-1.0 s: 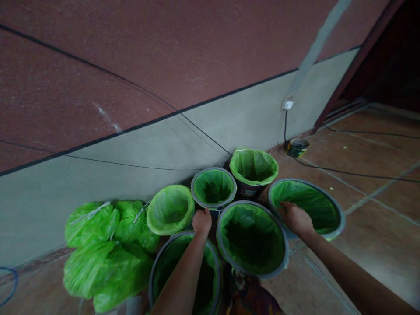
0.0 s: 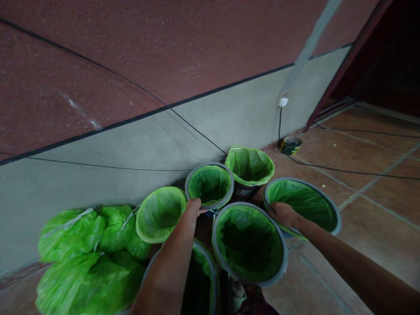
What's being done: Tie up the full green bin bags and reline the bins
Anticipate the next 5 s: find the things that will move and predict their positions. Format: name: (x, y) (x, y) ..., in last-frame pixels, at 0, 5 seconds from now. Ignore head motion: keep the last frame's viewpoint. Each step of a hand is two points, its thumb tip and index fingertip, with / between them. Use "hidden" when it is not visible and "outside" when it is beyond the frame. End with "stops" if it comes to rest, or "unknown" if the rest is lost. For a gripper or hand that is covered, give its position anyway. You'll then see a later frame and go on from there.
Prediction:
dark bin with grey rim and green liner: (190, 282) (174, 298)
small blue bin with green liner: (209, 187) (200, 210)
large blue bin with green liner: (303, 209) (303, 244)
left hand: (201, 200)/(200, 198) outside
right hand: (270, 212)/(272, 216) (205, 285)/(210, 273)

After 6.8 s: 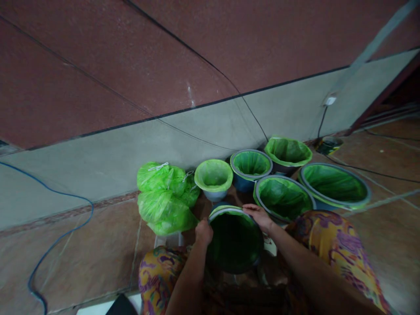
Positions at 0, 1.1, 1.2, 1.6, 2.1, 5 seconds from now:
dark bin with grey rim and green liner: (234, 238) (238, 244) (238, 244) (238, 244) (238, 243) (228, 225)
left hand: (207, 226)/(207, 221) (212, 228)/(215, 223) (213, 228)/(216, 223) (214, 226)/(217, 218) (216, 229)/(207, 215) (207, 224)/(201, 226)
right hand: (243, 211)/(244, 209) (234, 212)/(232, 214) (230, 212)/(230, 215) (229, 215)/(225, 215) (234, 218)/(227, 213) unknown

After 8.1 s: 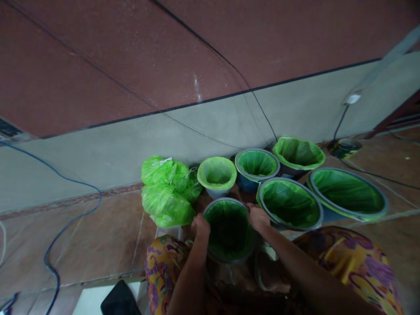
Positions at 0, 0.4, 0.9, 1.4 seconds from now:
right hand: (250, 213)/(248, 209) (250, 212)/(247, 211) (250, 211)/(248, 211) (252, 223)/(252, 220)

